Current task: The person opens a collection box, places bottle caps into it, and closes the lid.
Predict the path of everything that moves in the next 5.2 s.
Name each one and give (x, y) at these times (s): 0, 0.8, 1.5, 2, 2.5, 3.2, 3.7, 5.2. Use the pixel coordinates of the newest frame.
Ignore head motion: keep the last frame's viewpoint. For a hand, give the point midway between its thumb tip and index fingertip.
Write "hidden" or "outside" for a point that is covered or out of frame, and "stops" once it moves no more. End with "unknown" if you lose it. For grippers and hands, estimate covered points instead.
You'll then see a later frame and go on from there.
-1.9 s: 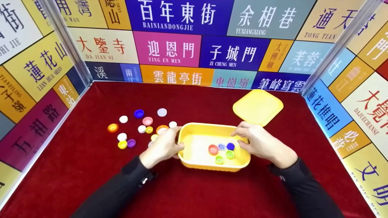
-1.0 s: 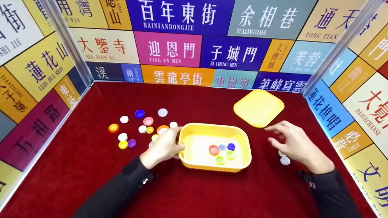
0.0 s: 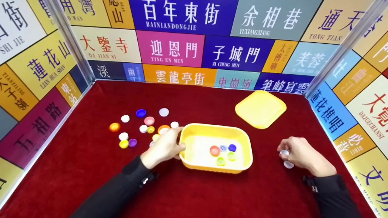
white bottle cap: (284, 154) (277, 146) (225, 145) (211, 161) stops
right hand: (284, 151) (275, 143) (222, 145) (213, 154) (215, 150) (229, 143) (248, 137) (284, 160)

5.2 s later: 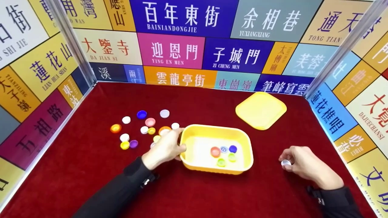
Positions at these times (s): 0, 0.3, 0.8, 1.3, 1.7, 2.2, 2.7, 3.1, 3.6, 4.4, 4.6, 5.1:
white bottle cap: (286, 163) (285, 163) (279, 154) (260, 139) (237, 140) (229, 151) (225, 152) stops
right hand: (285, 161) (285, 161) (278, 151) (257, 137) (237, 139) (228, 150) (229, 148) (231, 145) (235, 135) (245, 137) (244, 141) (247, 139)

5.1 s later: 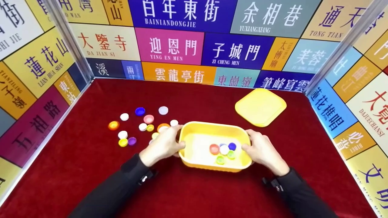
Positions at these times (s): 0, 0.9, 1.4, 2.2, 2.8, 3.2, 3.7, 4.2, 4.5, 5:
orange cap with white liner: (164, 128) (164, 128) (166, 129) (177, 124) (197, 143) (196, 148) stops
left hand: (189, 132) (173, 121) (173, 127) (186, 121) (205, 140) (205, 140) (206, 139) (200, 130) (191, 119) (182, 118)

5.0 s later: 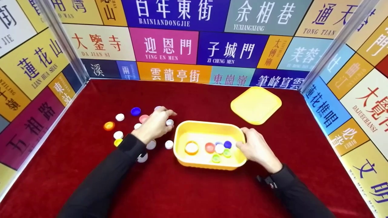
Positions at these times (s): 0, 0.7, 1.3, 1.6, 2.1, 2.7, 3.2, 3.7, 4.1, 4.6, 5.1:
white bottle cap: (170, 123) (169, 124) (171, 118) (180, 118) (199, 136) stops
left hand: (178, 117) (176, 122) (179, 116) (190, 116) (207, 135) (209, 137) (207, 127) (194, 114) (177, 108) (169, 108) (168, 112)

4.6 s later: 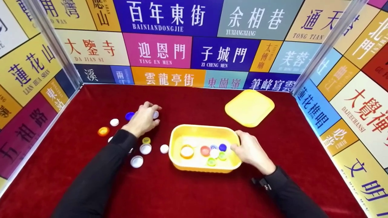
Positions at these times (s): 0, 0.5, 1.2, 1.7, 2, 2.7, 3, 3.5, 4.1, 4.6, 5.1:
translucent white bottle cap: (155, 114) (157, 117) (157, 117) (170, 118) (184, 129) (199, 149) (201, 153) stops
left hand: (164, 112) (163, 116) (164, 116) (180, 117) (193, 128) (206, 149) (206, 149) (204, 142) (184, 124) (172, 141) (171, 145)

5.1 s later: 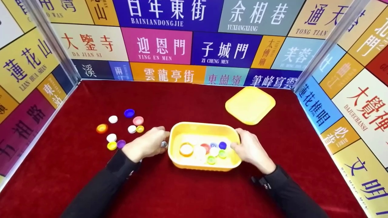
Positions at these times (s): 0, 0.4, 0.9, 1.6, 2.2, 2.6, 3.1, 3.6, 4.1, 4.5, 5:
white cap with printed top: (164, 144) (164, 144) (161, 133) (180, 136) (189, 157) (192, 160) stops
left hand: (170, 143) (171, 142) (170, 131) (189, 135) (196, 147) (195, 143) (187, 131) (160, 110) (136, 108) (136, 111) (137, 112)

